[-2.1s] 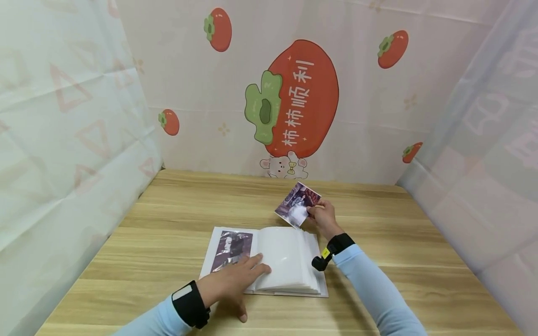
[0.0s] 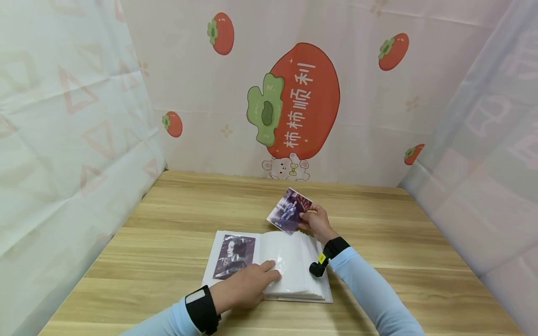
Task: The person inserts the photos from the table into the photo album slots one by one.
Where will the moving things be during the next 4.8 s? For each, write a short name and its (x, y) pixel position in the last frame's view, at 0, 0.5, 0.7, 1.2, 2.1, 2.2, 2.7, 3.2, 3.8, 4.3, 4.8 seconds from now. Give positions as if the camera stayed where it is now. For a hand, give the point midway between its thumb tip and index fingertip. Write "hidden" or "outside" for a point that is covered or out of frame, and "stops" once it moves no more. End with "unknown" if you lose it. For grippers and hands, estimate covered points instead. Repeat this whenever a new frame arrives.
photo of person in blue suit: (289, 211) (291, 213) (289, 214) (288, 217) (286, 219) (286, 219) (284, 228) (281, 236) (280, 242) (279, 249) (278, 255)
left hand: (268, 290) (268, 293) (269, 300) stops
right hand: (301, 212) (305, 207) (302, 207) (299, 208) (297, 208) (297, 209) (292, 215) (290, 220) (288, 227) (287, 231) (286, 233)

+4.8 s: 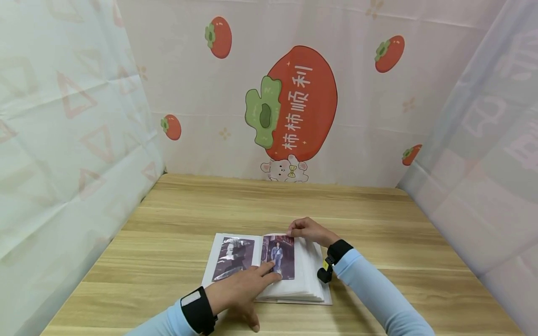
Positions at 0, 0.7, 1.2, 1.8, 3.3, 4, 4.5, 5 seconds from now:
left hand: (268, 305) (268, 305) (267, 306) (267, 305) (267, 302) (219, 273) (215, 272) (214, 274)
right hand: (285, 235) (288, 230) (300, 248) (311, 272) unknown

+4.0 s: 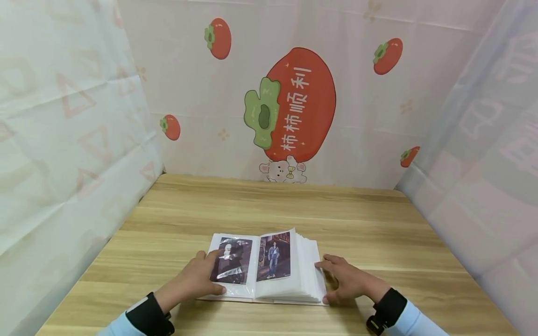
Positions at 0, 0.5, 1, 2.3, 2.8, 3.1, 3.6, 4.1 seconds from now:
white photo album: (262, 268) (262, 268) (262, 267) (271, 264) (276, 263) (283, 263) (290, 263) (294, 267)
left hand: (216, 272) (213, 272) (211, 273) (226, 257) (236, 260) (249, 260) (268, 269) (277, 293)

